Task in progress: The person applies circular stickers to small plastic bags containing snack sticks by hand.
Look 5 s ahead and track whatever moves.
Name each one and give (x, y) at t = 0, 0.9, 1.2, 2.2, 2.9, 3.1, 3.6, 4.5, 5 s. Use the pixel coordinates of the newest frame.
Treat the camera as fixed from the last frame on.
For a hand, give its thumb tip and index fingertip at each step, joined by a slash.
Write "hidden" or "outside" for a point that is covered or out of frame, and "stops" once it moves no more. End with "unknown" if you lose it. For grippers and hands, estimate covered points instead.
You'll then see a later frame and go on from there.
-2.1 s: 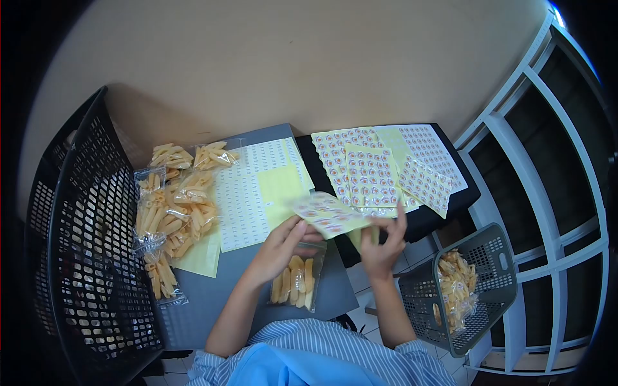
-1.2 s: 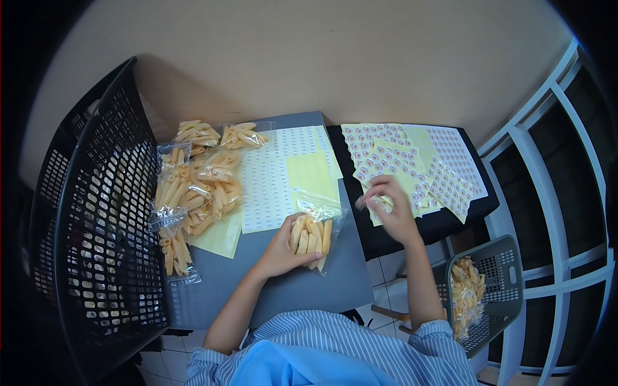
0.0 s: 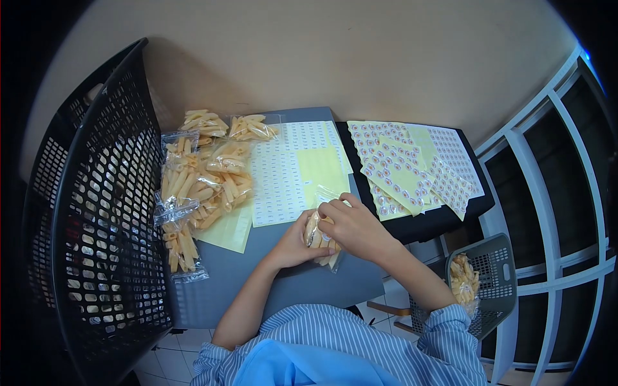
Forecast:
clear bag of snack sticks: (323, 232) (324, 226) (329, 226) (477, 294) (465, 278) stops
clear bag of snack sticks: (182, 250) (182, 250) (182, 250) (182, 250) (192, 259) (202, 273) (288, 261) (292, 259) (291, 256)
left hand: (335, 252)/(323, 213) (319, 222)/(316, 206) (327, 229)/(320, 208) (215, 228)/(197, 215) (209, 288)/(165, 265) (213, 305)/(164, 271) (254, 259)/(238, 212) (295, 236)/(276, 214) (292, 235)/(269, 214)
right hand: (333, 233)/(329, 226) (331, 234)/(371, 201) (340, 230)/(375, 203) (484, 287)/(487, 297) (482, 275)/(492, 277) (399, 244)/(411, 230) (285, 277)/(284, 249) (302, 235)/(304, 228) (303, 233)/(305, 226)

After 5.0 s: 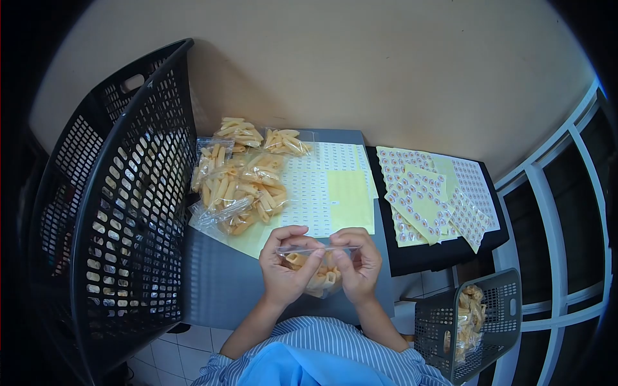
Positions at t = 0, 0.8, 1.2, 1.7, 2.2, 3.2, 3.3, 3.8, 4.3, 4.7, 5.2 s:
clear bag of snack sticks: (317, 270) (322, 285) (326, 286) (326, 281) (326, 281) (326, 281) (326, 281) (326, 281) (326, 281) (328, 276) (350, 273)
small white label: hidden hidden hidden hidden (331, 198) (325, 199) (317, 197) (324, 211) (338, 225) (351, 254) (352, 258)
left hand: (321, 251)/(303, 229) (313, 261)/(304, 234) (317, 233)/(307, 206) (335, 225)/(321, 196) (332, 220)/(323, 192) (323, 200)/(322, 196) (317, 196)/(317, 192) (316, 205)/(321, 189) (321, 227)/(319, 214) (326, 263)/(307, 235) (354, 259)/(359, 248)
right hand: (332, 250)/(334, 244) (339, 259)/(340, 259) (330, 261)/(339, 245) (340, 228)/(369, 206) (336, 198)/(338, 190) (339, 200)/(339, 195) (345, 195)/(347, 190) (331, 211)/(328, 202) (343, 235)/(345, 228) (349, 259)/(374, 229) (361, 259)/(363, 257)

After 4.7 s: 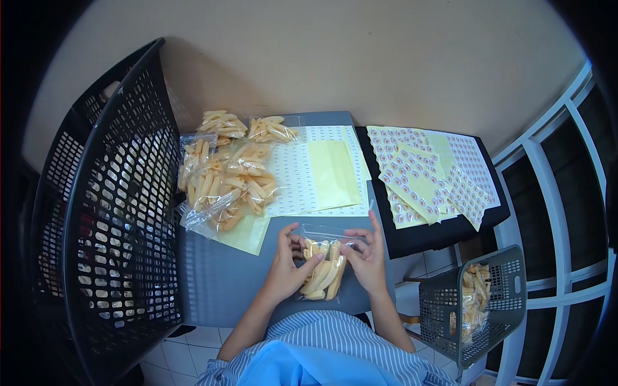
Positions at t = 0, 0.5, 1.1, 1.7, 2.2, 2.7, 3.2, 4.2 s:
yellow sheet of round stickers: (413, 180) (413, 180) (413, 180) (413, 180) (413, 180) (417, 179) (408, 188) (358, 169)
clear bag of snack sticks: (323, 266) (345, 262) (346, 269) (346, 268) (352, 274) (332, 267) stops
small white label: (347, 241) (346, 245) (343, 249) (339, 249) (340, 254) hidden hidden hidden
left hand: (319, 253)/(298, 225) (348, 247)/(352, 235) (346, 251)/(353, 241) (348, 253)/(354, 240) (345, 257)/(355, 249) (323, 235)/(333, 237) (349, 221)/(354, 209) (354, 207)/(364, 189)
right hand: (343, 247)/(368, 213) (355, 247)/(357, 245) (353, 250)/(355, 248) (349, 252)/(354, 249) (355, 253)/(371, 252) (421, 213)/(426, 205) (433, 219)/(434, 218) (365, 232)/(374, 217)

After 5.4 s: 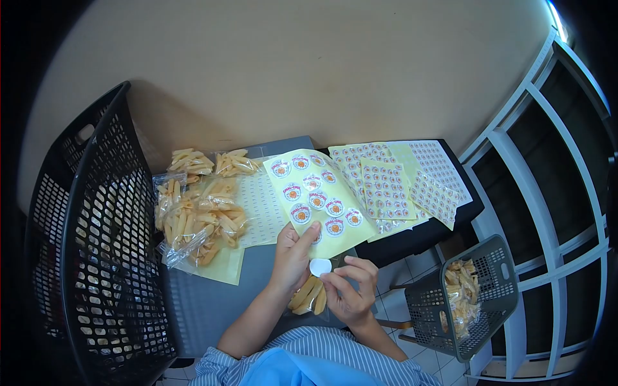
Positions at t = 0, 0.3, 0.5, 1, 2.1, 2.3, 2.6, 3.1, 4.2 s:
yellow sheet of round stickers: (317, 201) (321, 206) (357, 225) (394, 177) (380, 193) stops
clear bag of snack sticks: (309, 291) (309, 291) (309, 291) (313, 282) (301, 244) (301, 244) (302, 244) (304, 250) (298, 251)
round logo sticker: (321, 267) (418, 259) (423, 231) hidden (305, 252) (304, 252) (302, 253) (306, 254) (299, 255)
left hand: (315, 224)/(318, 210) (319, 228)/(325, 216) (345, 249)/(349, 232) (318, 305)/(282, 270) (308, 262)/(292, 236) (309, 263)/(293, 236) (308, 266)/(292, 237) (302, 258)/(295, 240) (290, 250)/(290, 237)
right hand: (323, 278)/(327, 277) (362, 265)/(410, 259) (378, 246)/(424, 239) (393, 210)/(406, 188) (312, 252)/(316, 247) (311, 253)/(315, 248) (309, 255)/(314, 249) (307, 261)/(312, 247) (300, 265)/(320, 229)

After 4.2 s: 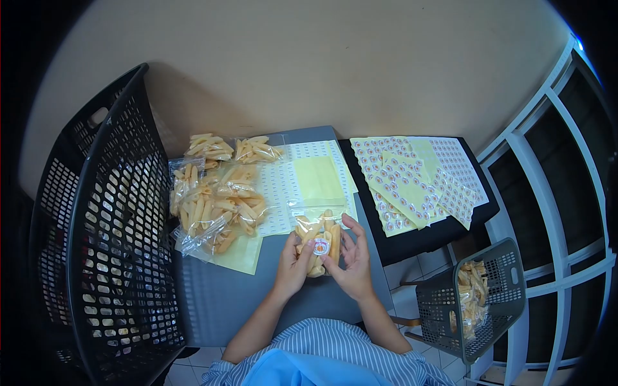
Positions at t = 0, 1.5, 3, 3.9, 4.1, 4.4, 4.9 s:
yellow sheet of round stickers: (404, 188) (404, 188) (404, 188) (406, 183) (413, 179) (360, 205) (321, 234)
clear bag of snack sticks: (320, 242) (475, 289) stops
clear bag of snack sticks: (200, 218) (202, 218) (302, 261) (321, 295) stops
left hand: (312, 241)/(312, 228) (184, 238)/(180, 232) (301, 238)/(279, 209) (295, 239)/(274, 207) (300, 243)/(289, 215) (272, 228)/(316, 221) (293, 246)/(302, 231)
right hand: (321, 257)/(344, 221) (495, 288)/(494, 286) (312, 234)/(311, 234) (407, 216)/(410, 204) (417, 208)/(415, 202) (389, 245)/(384, 241) (343, 270)/(337, 254)

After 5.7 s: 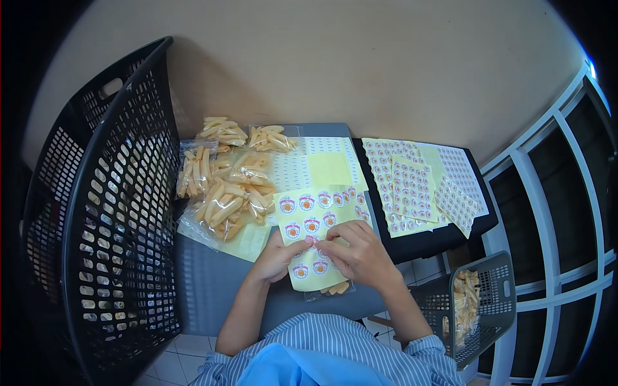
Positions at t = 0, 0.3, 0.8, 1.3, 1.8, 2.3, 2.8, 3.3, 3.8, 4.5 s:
yellow sheet of round stickers: (322, 236) (320, 236) (316, 236) (314, 235) (310, 232) (371, 205) (412, 190) stops
clear bag of snack sticks: (332, 289) (332, 289) (332, 289) (332, 289) (332, 289) (332, 289) (347, 266) (340, 252) (330, 255) (330, 253)
round logo sticker: (322, 248) (321, 249) (322, 252) (326, 255) (356, 250) (440, 212) (447, 211) (368, 234) (336, 251) (333, 254)
left hand: (309, 241)/(314, 224) (306, 240)/(311, 224) (304, 239)/(309, 223) (304, 239)/(308, 222) (300, 238)/(304, 221) (308, 232)/(305, 210) (340, 285)/(310, 246) (333, 263)/(329, 231) stops
right hand: (331, 252)/(321, 243) (330, 254)/(324, 247) (334, 260)/(328, 254) (336, 260)/(332, 258) (354, 250)/(358, 246) (401, 231)/(437, 213) (422, 212)/(450, 211) (378, 237)/(379, 232) (343, 250)/(345, 245) (339, 253)/(342, 247)

